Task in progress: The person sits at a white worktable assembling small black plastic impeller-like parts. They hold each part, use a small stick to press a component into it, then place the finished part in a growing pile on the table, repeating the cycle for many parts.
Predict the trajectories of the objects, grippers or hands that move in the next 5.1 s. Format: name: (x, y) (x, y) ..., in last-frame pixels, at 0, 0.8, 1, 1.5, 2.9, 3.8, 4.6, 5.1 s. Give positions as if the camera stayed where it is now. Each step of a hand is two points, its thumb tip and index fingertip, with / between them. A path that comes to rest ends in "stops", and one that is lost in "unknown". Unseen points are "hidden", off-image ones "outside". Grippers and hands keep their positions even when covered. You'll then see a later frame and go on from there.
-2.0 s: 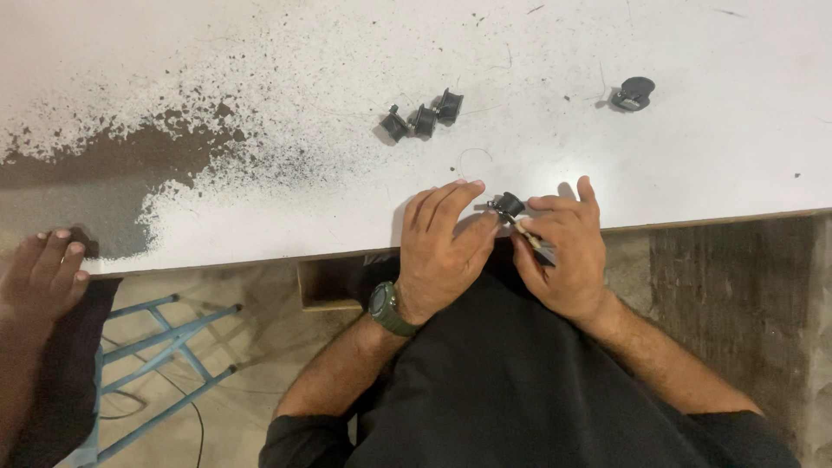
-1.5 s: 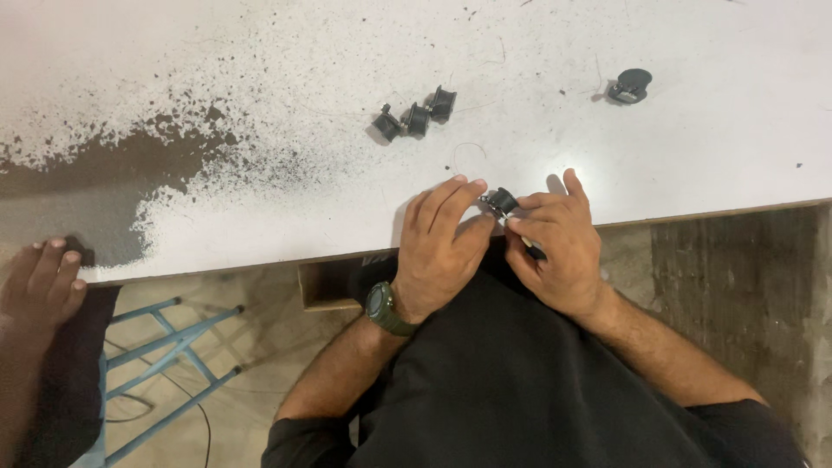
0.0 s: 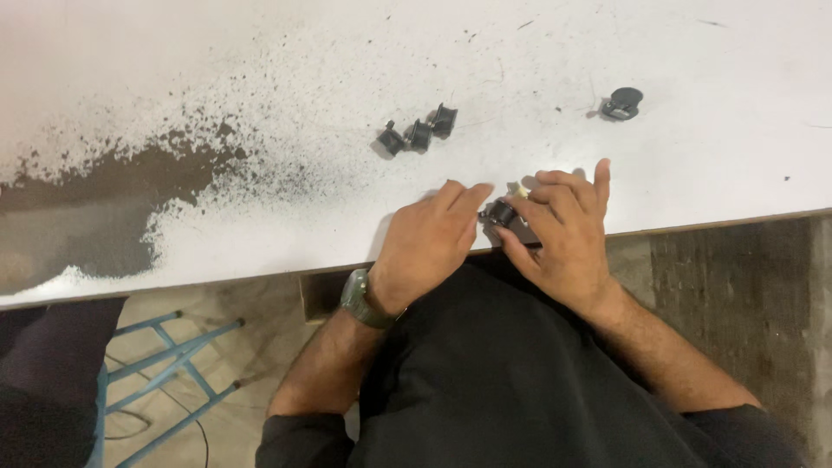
small blade tool with pale handle: (519, 191) (513, 199) (519, 200) (531, 259) (531, 198) stops
black plastic bobbin: (501, 213) (501, 222) (499, 222) (508, 223) (612, 116) stops
black plastic bobbin: (390, 139) (390, 139) (390, 139) (390, 139) (397, 184) (501, 230) stops
left hand: (472, 220)/(488, 188) (486, 221)/(484, 210) (477, 225)/(472, 218) (492, 239)/(482, 234) (409, 196)/(402, 169) (519, 236)/(512, 206) (492, 250)/(490, 241) (491, 255)/(488, 225)
right hand: (504, 235)/(510, 200) (496, 242)/(506, 210) (499, 240)/(510, 208) (514, 247)/(521, 237) (537, 218)/(529, 209) (508, 247)/(512, 217) (506, 246)/(517, 217) (503, 242)/(521, 219)

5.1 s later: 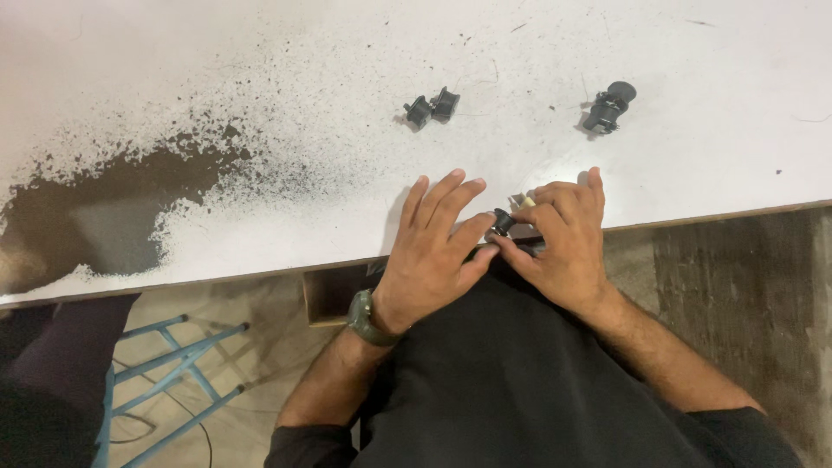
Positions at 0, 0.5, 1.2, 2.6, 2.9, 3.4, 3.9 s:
small blade tool with pale handle: (524, 200) (619, 196) (524, 248) (513, 255) (540, 212) (517, 199) (521, 202)
black plastic bobbin: (501, 222) (501, 218) (498, 220) (494, 218) (491, 215) (486, 212) (496, 219)
left hand: (488, 251)/(484, 222) (491, 248)/(481, 231) (484, 239)/(483, 229) (476, 238)/(477, 229) (472, 223)/(469, 206) (502, 210)/(499, 206) (481, 225)/(481, 214)
right hand: (501, 240)/(517, 217) (589, 219)/(595, 206) (514, 246)/(518, 236) (502, 242)/(502, 241) (531, 234)/(525, 224) (499, 233)/(508, 209) (495, 237)/(510, 212)

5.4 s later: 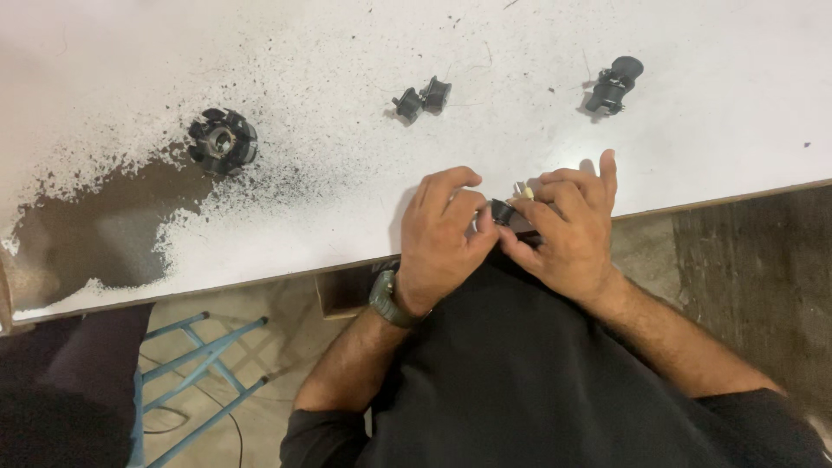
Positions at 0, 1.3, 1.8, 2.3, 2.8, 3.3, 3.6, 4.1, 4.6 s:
small blade tool with pale handle: (525, 191) (537, 254) (617, 157) (509, 183) (520, 183) (533, 178) (528, 176) (522, 172) (538, 178)
black plastic bobbin: (501, 213) (505, 217) (591, 56) stops
black plastic bobbin: (407, 104) (407, 104) (407, 104) (470, 204) (495, 207) (504, 197) (499, 201) stops
left hand: (484, 217)/(480, 209) (492, 229)/(482, 225) (426, 137)/(380, 76) (493, 203)/(470, 192) (473, 235)/(465, 182) (459, 242)/(450, 235) (487, 249)/(459, 214) (464, 250)/(454, 251) (491, 244)/(472, 220)
right hand: (501, 229)/(515, 205) (518, 236)/(518, 229) (619, 173)/(622, 164) (498, 236)/(502, 198) (509, 225)/(517, 199) (514, 217)/(525, 192) (518, 211)/(519, 190) (504, 193)/(518, 194) (534, 203)/(535, 193)

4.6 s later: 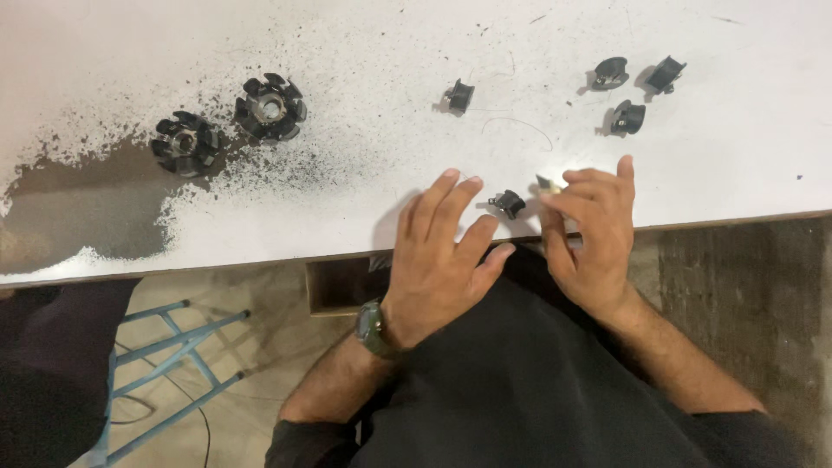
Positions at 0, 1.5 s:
small blade tool with pale handle: (549, 186) (527, 244)
left hand: (499, 245)/(484, 220) (488, 221)/(487, 213)
right hand: (542, 210)/(545, 200) (514, 237)/(520, 230)

